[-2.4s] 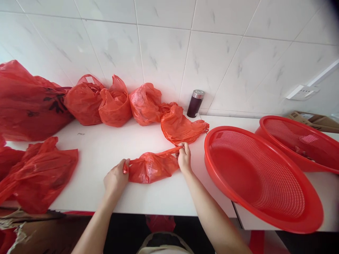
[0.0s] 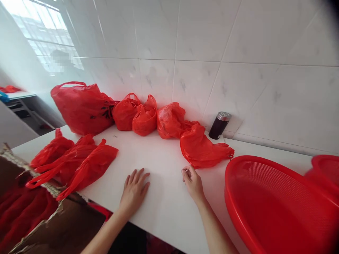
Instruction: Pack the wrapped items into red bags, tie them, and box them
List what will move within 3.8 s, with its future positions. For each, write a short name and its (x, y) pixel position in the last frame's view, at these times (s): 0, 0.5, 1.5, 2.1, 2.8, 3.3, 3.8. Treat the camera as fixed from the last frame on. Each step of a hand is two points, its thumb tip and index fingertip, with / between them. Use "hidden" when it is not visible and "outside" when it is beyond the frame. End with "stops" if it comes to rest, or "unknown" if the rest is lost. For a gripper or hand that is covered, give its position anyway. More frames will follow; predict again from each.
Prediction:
thin red plastic bag: hidden hidden (174, 157) (149, 187) (151, 192) (152, 196) (159, 186)
stack of empty red plastic bags: (203, 149) (203, 149) (195, 155) (193, 156) (199, 136) (196, 139) (196, 139)
left hand: (147, 183)/(149, 175) (154, 187)/(157, 177) (144, 180)/(150, 173) (128, 176)/(128, 175) unknown
right hand: (183, 171)/(183, 173) (181, 192)/(174, 188) (162, 181)/(159, 180) (180, 173)/(184, 160) (188, 138)/(193, 135) (177, 176)/(178, 179) (180, 177)/(186, 183)

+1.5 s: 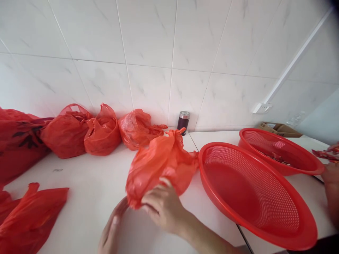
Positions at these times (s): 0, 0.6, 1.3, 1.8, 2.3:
thin red plastic bag: (151, 169) (130, 216) (134, 222) (138, 227) (143, 212)
stack of empty red plastic bags: (172, 161) (170, 161) (170, 140) (169, 144) (169, 144)
left hand: (122, 213)/(127, 200) (95, 221)/(95, 219) unknown
right hand: (146, 204)/(142, 205) (161, 183)/(162, 168) (161, 144)/(164, 139) (160, 188)/(161, 190) (163, 189)/(170, 192)

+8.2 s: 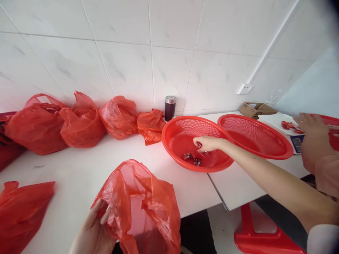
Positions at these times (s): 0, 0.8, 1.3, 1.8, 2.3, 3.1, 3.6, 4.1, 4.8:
thin red plastic bag: hidden (142, 208) (141, 212) (144, 205) (140, 197) (143, 202) (137, 201) (113, 221) (118, 184)
bunch of red wrapped snacks: (195, 154) (195, 143) (188, 152) (138, 186) (130, 202) (130, 202) (130, 202) (130, 202) hidden
right hand: (198, 154)/(195, 149) (192, 142)/(190, 139) (186, 153)/(183, 150) (132, 201)/(130, 193) (151, 236)/(144, 231) outside (169, 184)/(165, 175) (180, 148)/(178, 147) (136, 133)/(136, 135)

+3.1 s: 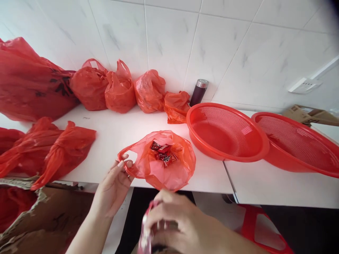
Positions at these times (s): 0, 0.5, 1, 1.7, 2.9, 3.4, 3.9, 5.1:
thin red plastic bag: (163, 161) (156, 161) (150, 151) (162, 120) (157, 139) (160, 141) (154, 146) (155, 147)
left hand: (124, 161)/(126, 156) (119, 154)/(123, 153) (83, 119)/(89, 121) (158, 104)/(163, 84) (146, 128)/(153, 129) (150, 124)/(158, 120) (117, 149)/(120, 158) (144, 136)/(141, 146)
right hand: (150, 235)/(143, 221) (184, 160)/(182, 151) (218, 114)/(214, 114) (190, 75)/(188, 78) (166, 105)/(160, 104) (156, 120)/(156, 126) (176, 121)/(181, 131) (169, 134)/(170, 138)

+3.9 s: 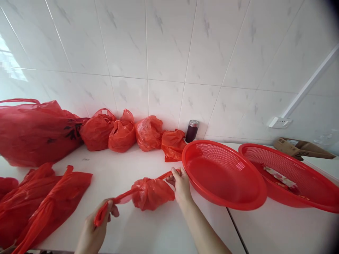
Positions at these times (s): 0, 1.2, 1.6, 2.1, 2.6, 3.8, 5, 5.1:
thin red plastic bag: (152, 193) (153, 191) (152, 197) (153, 197) (146, 188) outside outside outside
left hand: (114, 200)/(115, 211) (143, 179)/(139, 191) (133, 190)/(131, 202) (123, 182)/(119, 178) (143, 184)/(143, 181) outside outside outside
right hand: (173, 165)/(178, 174) (168, 175)/(169, 179) (177, 172)/(177, 177) (176, 170)/(178, 175) (178, 171)/(178, 173) (154, 188)/(156, 188) outside outside

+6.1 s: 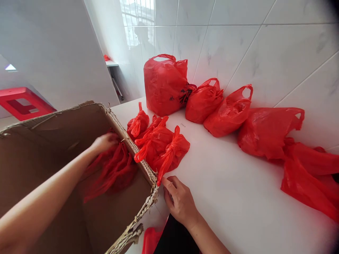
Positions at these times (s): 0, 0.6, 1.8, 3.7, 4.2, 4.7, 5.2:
small knotted red plastic bag: (175, 150) (180, 142) hidden (126, 172) (126, 172) (126, 172) hidden
small knotted red plastic bag: (156, 144) (156, 144) (156, 144) hidden hidden (130, 182) (130, 187)
left hand: (124, 143)/(122, 142) (180, 142)/(175, 143) unknown
right hand: (169, 191)/(158, 179) (169, 192)/(160, 178) (168, 189)/(160, 176) (169, 188)/(162, 177) (160, 204)/(153, 194) (158, 204)/(153, 192) (160, 202)/(152, 190)

